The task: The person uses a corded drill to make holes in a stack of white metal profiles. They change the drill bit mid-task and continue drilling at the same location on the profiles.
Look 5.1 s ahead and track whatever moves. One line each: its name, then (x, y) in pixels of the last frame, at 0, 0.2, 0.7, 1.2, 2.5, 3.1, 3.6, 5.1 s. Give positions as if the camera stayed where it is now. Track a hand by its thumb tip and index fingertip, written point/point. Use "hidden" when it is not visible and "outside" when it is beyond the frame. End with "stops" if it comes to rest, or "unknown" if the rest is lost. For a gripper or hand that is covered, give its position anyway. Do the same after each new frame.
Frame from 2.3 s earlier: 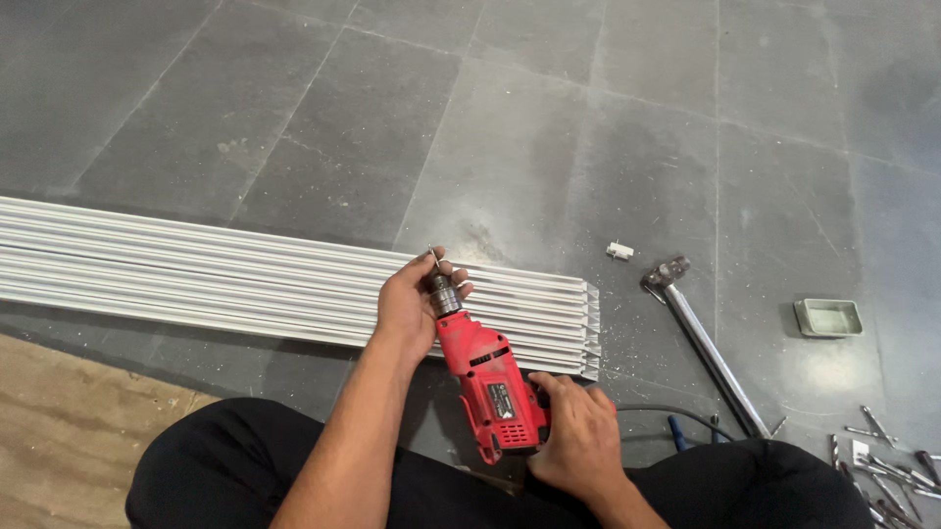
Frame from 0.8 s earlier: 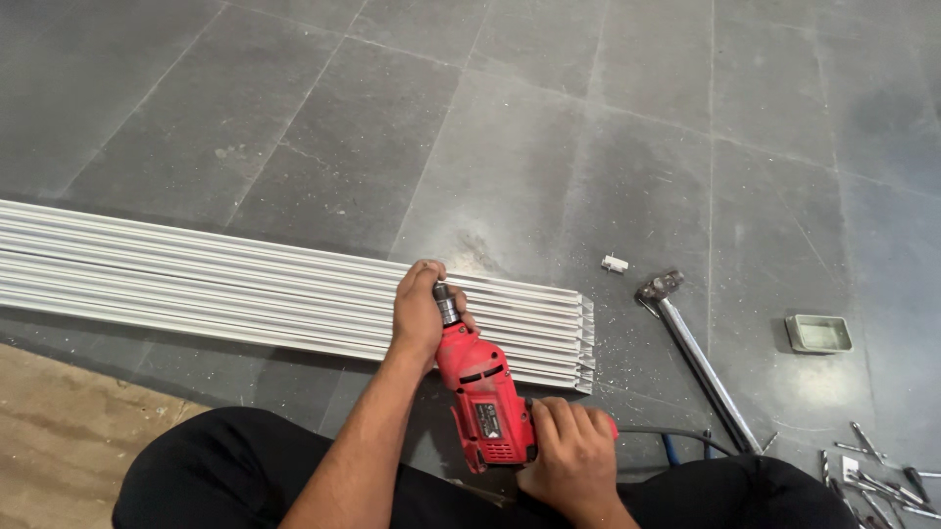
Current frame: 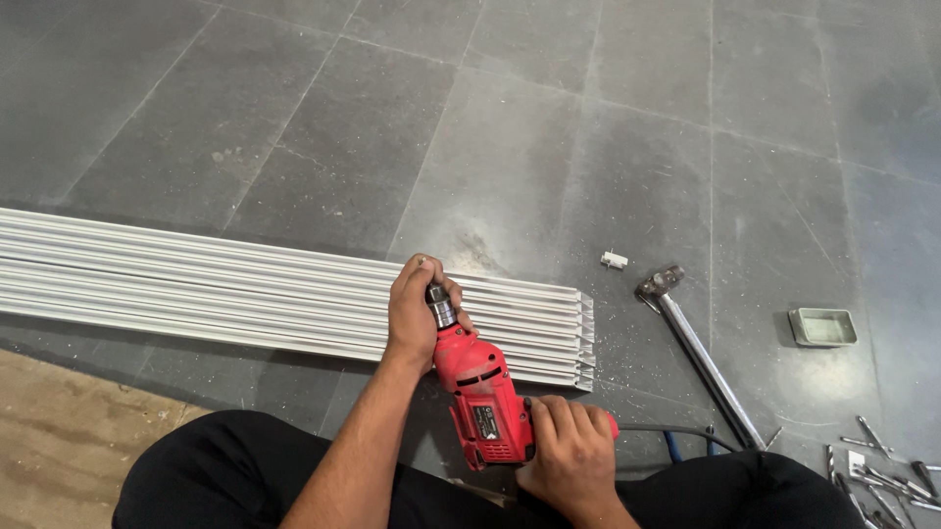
red corded drill: (482, 397) (483, 396) (486, 398) (490, 398) (498, 400) (497, 403) (502, 402) (567, 412)
left hand: (427, 262)/(438, 277) (419, 259)/(437, 275) (418, 256)/(438, 268) (418, 259)/(442, 270) (480, 310)/(478, 315) (472, 309)/(467, 316) (476, 313)/(472, 317) (534, 308)/(527, 329)
right hand: (533, 439)/(533, 402) (533, 439)/(534, 402) (538, 438)/(539, 403) (535, 439)/(539, 401) (546, 444)/(548, 403) (549, 444)/(554, 405) (551, 445)/(559, 414) (617, 460)/(581, 406)

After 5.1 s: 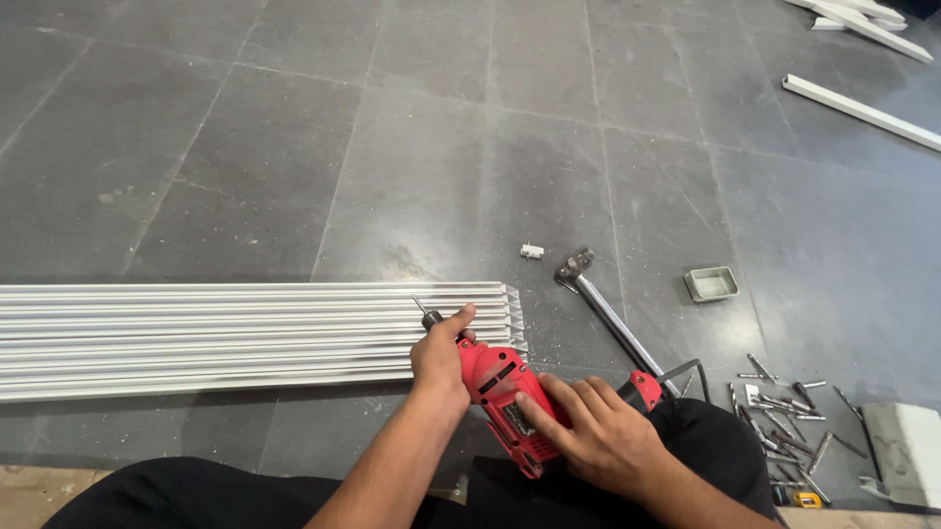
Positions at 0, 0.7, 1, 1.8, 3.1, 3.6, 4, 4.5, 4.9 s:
red corded drill: (510, 400) (606, 283) (592, 278) (573, 275) (546, 285) (532, 281) (530, 281) (519, 283) (517, 285)
left hand: (468, 307)/(464, 328) (511, 371)/(474, 284) (478, 378)/(490, 298) stops
right hand: (560, 435)/(521, 391) (627, 322)/(608, 252) (598, 289)/(597, 253) (583, 284)/(582, 257) (554, 308)/(555, 269) (547, 306)/(545, 272) (555, 309)/(543, 272) (553, 307)/(529, 278) (553, 310)/(525, 278)

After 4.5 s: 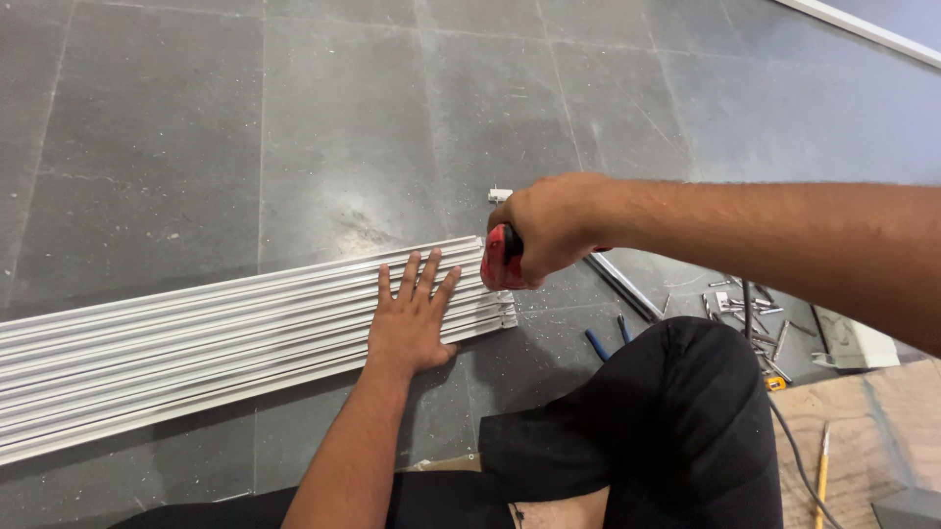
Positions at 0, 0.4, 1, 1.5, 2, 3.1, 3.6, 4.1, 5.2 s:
red corded drill: (504, 257) (502, 260) (507, 261) (504, 258) (510, 259) (568, 249) (587, 249) (578, 252) (569, 244)
left hand: (455, 352)/(456, 269) (454, 353)/(457, 268) (457, 352)/(463, 270) (456, 353)/(470, 276) stops
right hand: (550, 283)/(512, 249) (550, 286)/(506, 249) (554, 284)/(506, 254) (552, 280)/(508, 254) (562, 281)/(514, 252) (589, 279)/(552, 226) (604, 271)/(581, 227) (599, 277)/(567, 228) (587, 270)/(559, 220)

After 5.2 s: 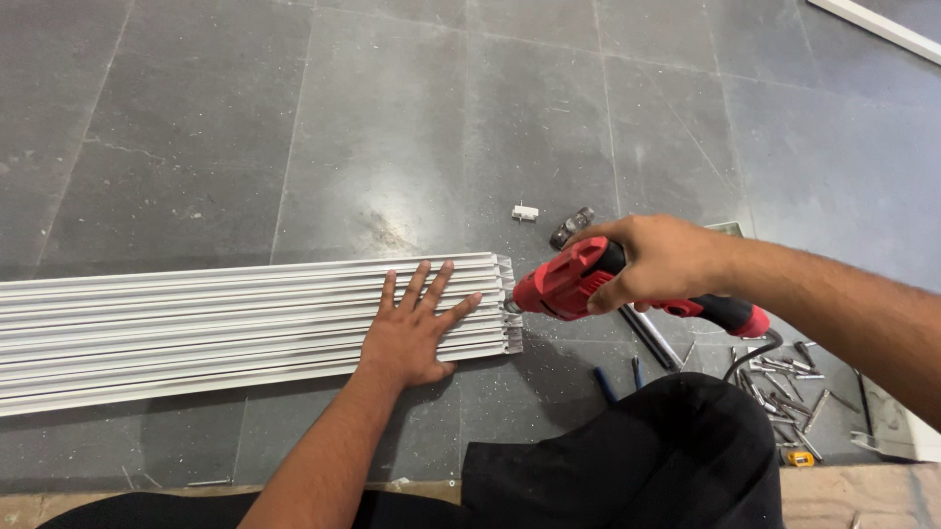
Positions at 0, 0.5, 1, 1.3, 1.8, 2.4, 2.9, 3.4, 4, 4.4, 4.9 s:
red corded drill: (576, 281) (567, 275) (595, 281) (605, 283) (614, 287) (619, 292) (622, 300) (620, 301) (638, 271) (599, 259) (587, 254)
right hand: (590, 313)/(572, 252) (579, 308)/(564, 251) (601, 309)/(592, 264) (615, 305)/(601, 273) (624, 306)/(614, 287) (630, 294)/(620, 290) (642, 294)/(629, 309) (640, 283)/(616, 305) (659, 292)/(639, 253) (624, 292)/(591, 234) (597, 287)/(586, 235)

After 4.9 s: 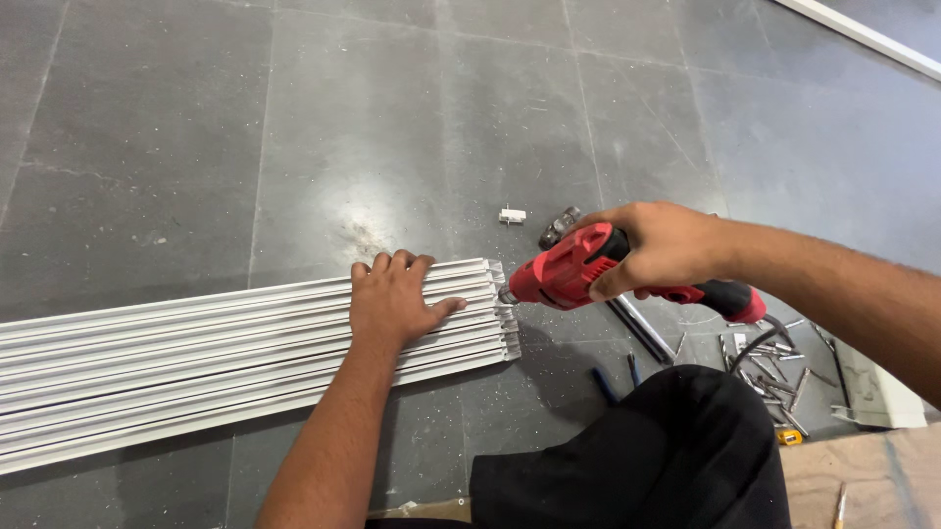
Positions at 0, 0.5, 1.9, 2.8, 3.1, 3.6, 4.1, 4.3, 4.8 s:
red corded drill: (573, 267) (544, 282) (512, 286) (568, 271) (579, 269) (592, 274) (601, 277) (608, 280) (609, 281)
right hand: (586, 302)/(571, 247) (556, 318)/(551, 254) (553, 312)/(518, 274) (585, 301)/(563, 249) (592, 296)/(571, 251) (605, 295)/(586, 263) (615, 296)/(606, 274) (620, 296)/(613, 285) (627, 286)/(617, 272)

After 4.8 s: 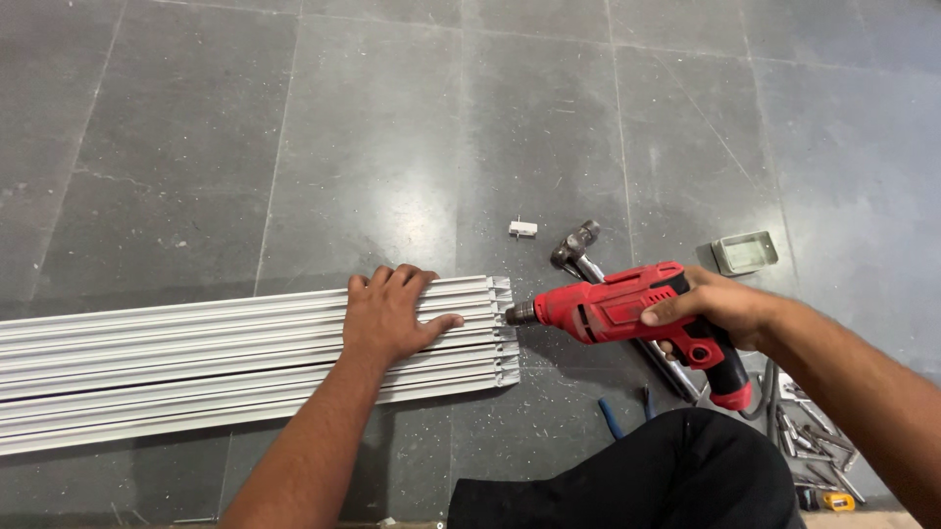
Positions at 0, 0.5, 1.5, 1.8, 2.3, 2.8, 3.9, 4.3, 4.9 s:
red corded drill: (625, 307) (629, 311) (626, 287) (562, 286) (547, 286) (526, 288) stops
right hand: (643, 316)/(637, 296) (655, 313)/(632, 305) (647, 319)/(627, 266) (581, 324)/(561, 251) (565, 327)/(548, 252) (543, 325)/(537, 266) (540, 321)/(540, 267) (543, 325)/(542, 263) (540, 328)/(543, 270)

